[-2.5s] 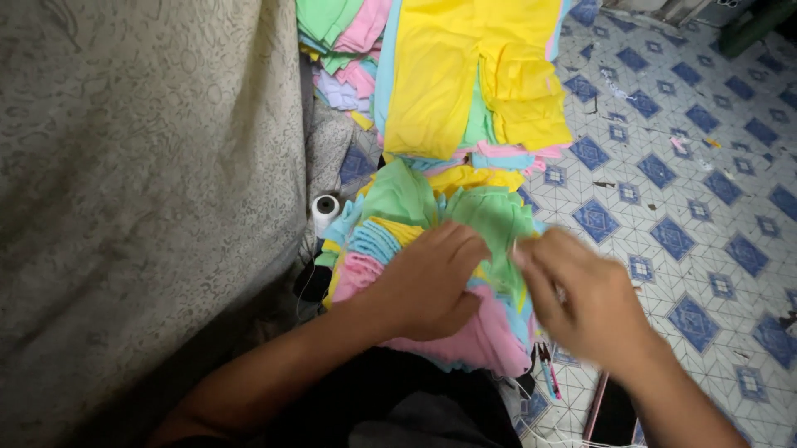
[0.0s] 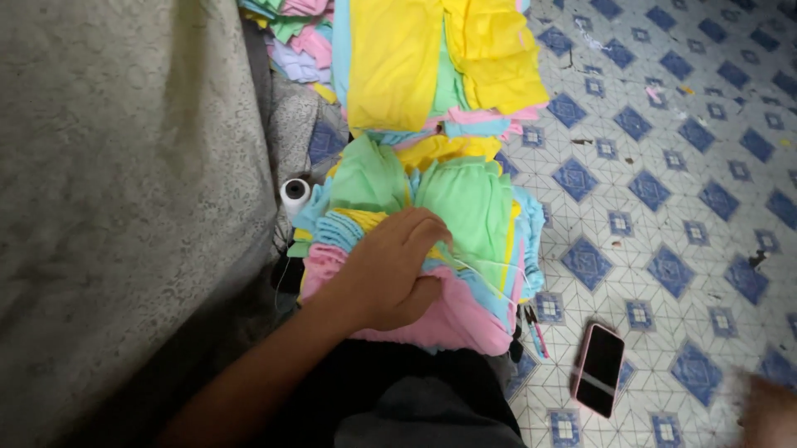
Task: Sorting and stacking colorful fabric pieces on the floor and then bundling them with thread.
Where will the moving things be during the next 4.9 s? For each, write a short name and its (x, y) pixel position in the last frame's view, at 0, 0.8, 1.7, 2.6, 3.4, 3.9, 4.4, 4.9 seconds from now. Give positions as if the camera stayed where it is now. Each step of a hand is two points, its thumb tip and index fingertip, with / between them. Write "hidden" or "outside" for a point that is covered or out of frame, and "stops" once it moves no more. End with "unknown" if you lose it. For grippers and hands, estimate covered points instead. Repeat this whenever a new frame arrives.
needle with white thread: hidden (474, 280) (580, 342) (709, 315) (506, 303) (555, 275) (589, 327) (560, 263)
left hand: (429, 273)/(447, 245) (439, 284)/(450, 255) (441, 287)/(453, 260) (440, 287)/(456, 261) (476, 284)/(463, 268) (537, 281)/(525, 280) (537, 288)/(516, 300) (554, 265)/(561, 271)

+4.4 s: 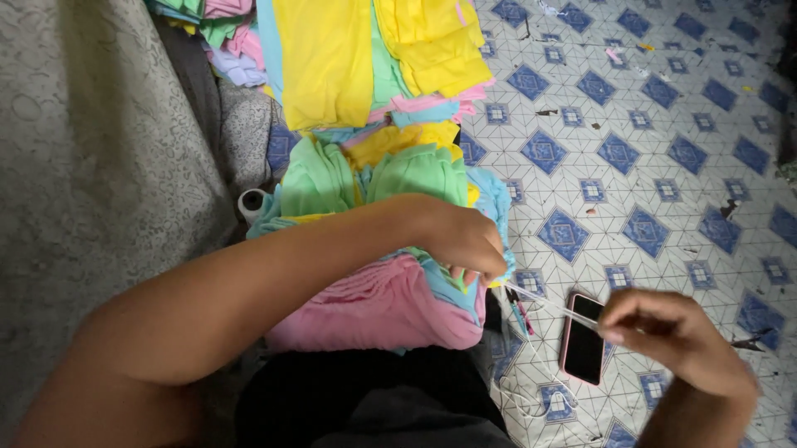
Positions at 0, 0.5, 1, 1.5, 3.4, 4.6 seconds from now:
needle with white thread: (554, 307) (518, 246) (560, 185) (555, 193) (516, 253) (437, 247)
left hand: (495, 275)/(478, 289) (511, 249)/(520, 254) (559, 186)/(519, 181) (543, 186)/(485, 184) (325, 154)/(312, 153) (418, 240)/(427, 242)
right hand: (604, 333)/(600, 337) (596, 280)/(582, 272) (528, 292)/(544, 286) (536, 233)/(537, 217) (744, 361)/(749, 334) (456, 254)/(451, 255)

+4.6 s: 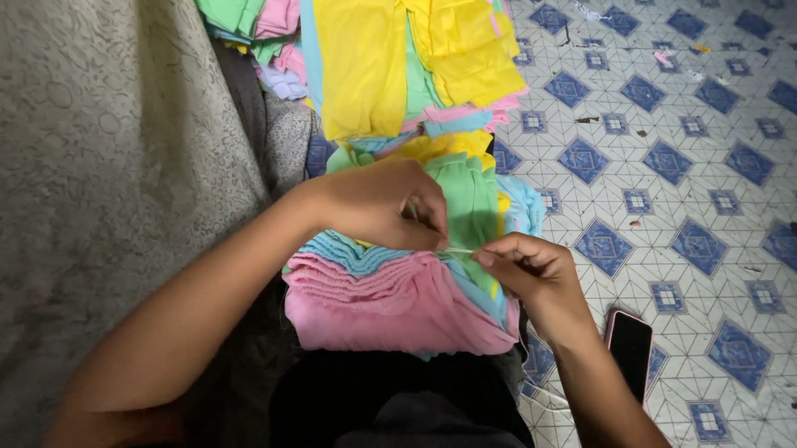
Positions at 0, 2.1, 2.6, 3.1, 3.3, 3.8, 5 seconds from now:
stack of pastel shorts: (417, 261) (410, 262) (409, 276) (408, 282) stops
pink and blue thread snips: (552, 327) (552, 327) hidden hidden hidden hidden (580, 301)
needle with white thread: (461, 251) hidden (448, 285) (460, 281) (458, 280) (504, 288) (464, 277)
left hand: (441, 243)/(450, 245) (388, 303)/(408, 235) (372, 319)/(417, 255) (375, 326)/(414, 263) (389, 337)/(422, 259) (381, 323)/(413, 273) (456, 260)/(450, 277)
right hand: (480, 259)/(475, 260) (650, 297)/(673, 269) (445, 305)/(433, 284) (445, 290)/(437, 281) (454, 290)/(446, 286) (479, 288)/(474, 280) (584, 308)/(563, 311)

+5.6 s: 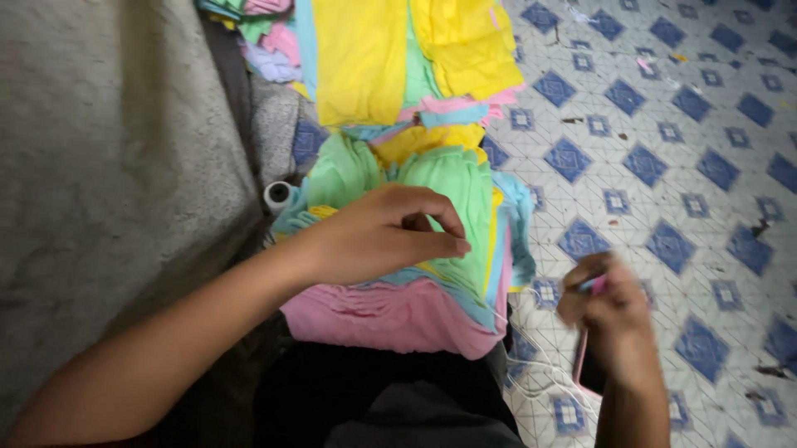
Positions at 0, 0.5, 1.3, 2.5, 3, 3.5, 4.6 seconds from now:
white thread spool: (279, 197) (279, 197) (279, 197) (279, 197) (279, 197) (279, 197) (234, 106)
pink and blue thread snips: (593, 284) (462, 270) (588, 250) (620, 317) (668, 345) (652, 300) (728, 231)
needle with white thread: (473, 261) (459, 255) (519, 233) (541, 309) hidden hidden (656, 197)
left hand: (465, 244)/(460, 255) (463, 247)/(460, 260) (521, 233)/(523, 220) (526, 282)/(517, 284) (505, 278)/(491, 286) (257, 193)/(259, 172) (264, 120)/(224, 65)
right hand: (581, 312)/(580, 275) (457, 284)/(434, 281) (522, 254)/(509, 245) (515, 315)/(577, 346) (558, 328)/(599, 342) (598, 310)/(604, 302) (670, 224)/(671, 227)

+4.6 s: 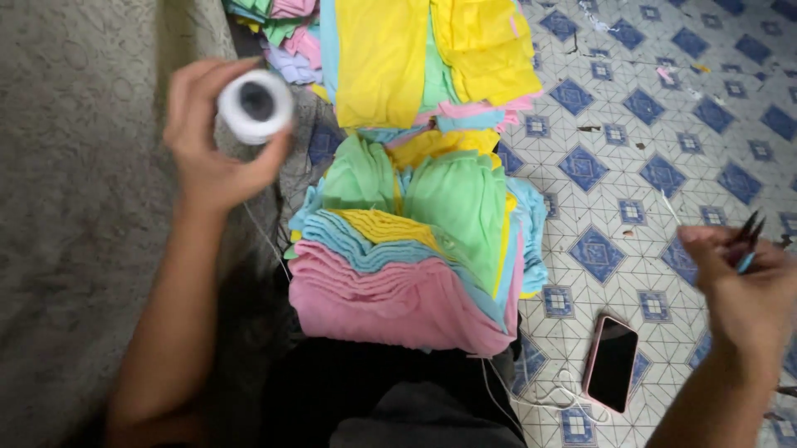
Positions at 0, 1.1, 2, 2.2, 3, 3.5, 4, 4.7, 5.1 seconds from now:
white thread spool: (255, 106) (460, 140) (560, 167) (571, 168) (631, 138) (618, 191) (553, 268) (568, 286) (559, 291)
pink and blue thread snips: (745, 246) (605, 244) (654, 261) (648, 272) (730, 199) (749, 249) (662, 262) hidden hidden
needle with white thread: (670, 209) hidden (511, 225) (548, 226) (722, 234) (744, 270) hidden hidden hidden
left hand: (283, 120)/(248, 67) (526, 225)/(607, 178) (495, 220)/(485, 162) (491, 261)/(470, 289) (569, 196)/(537, 203) (546, 258)/(508, 281) (537, 187)/(502, 209) (386, 321)/(421, 229) (393, 263)/(406, 233)
right hand: (684, 236)/(685, 240) (525, 251)/(577, 193) (554, 229)/(617, 183) (561, 226)/(633, 182) (650, 190)/(691, 175) (651, 234)/(695, 200) (594, 278)/(616, 235) (553, 278)/(589, 284) (560, 282)/(575, 277)

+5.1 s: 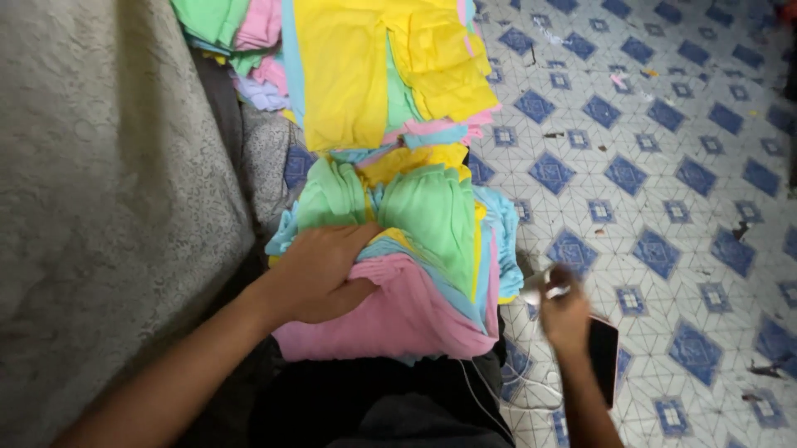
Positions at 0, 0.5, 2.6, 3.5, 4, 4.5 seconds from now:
stack of pastel shorts: (401, 268) (395, 262) (462, 134) (373, 275) (379, 285) (375, 287)
left hand: (373, 280)/(384, 250) (366, 278)/(372, 238) (325, 220)/(359, 218) (355, 250)/(378, 197) (426, 252)/(438, 200) (425, 254)/(446, 210)
right hand: (541, 284)/(554, 278) (543, 272)/(545, 263) (584, 257)/(532, 233) (448, 233)/(434, 191) (455, 229)/(459, 218) (461, 231)/(455, 228)

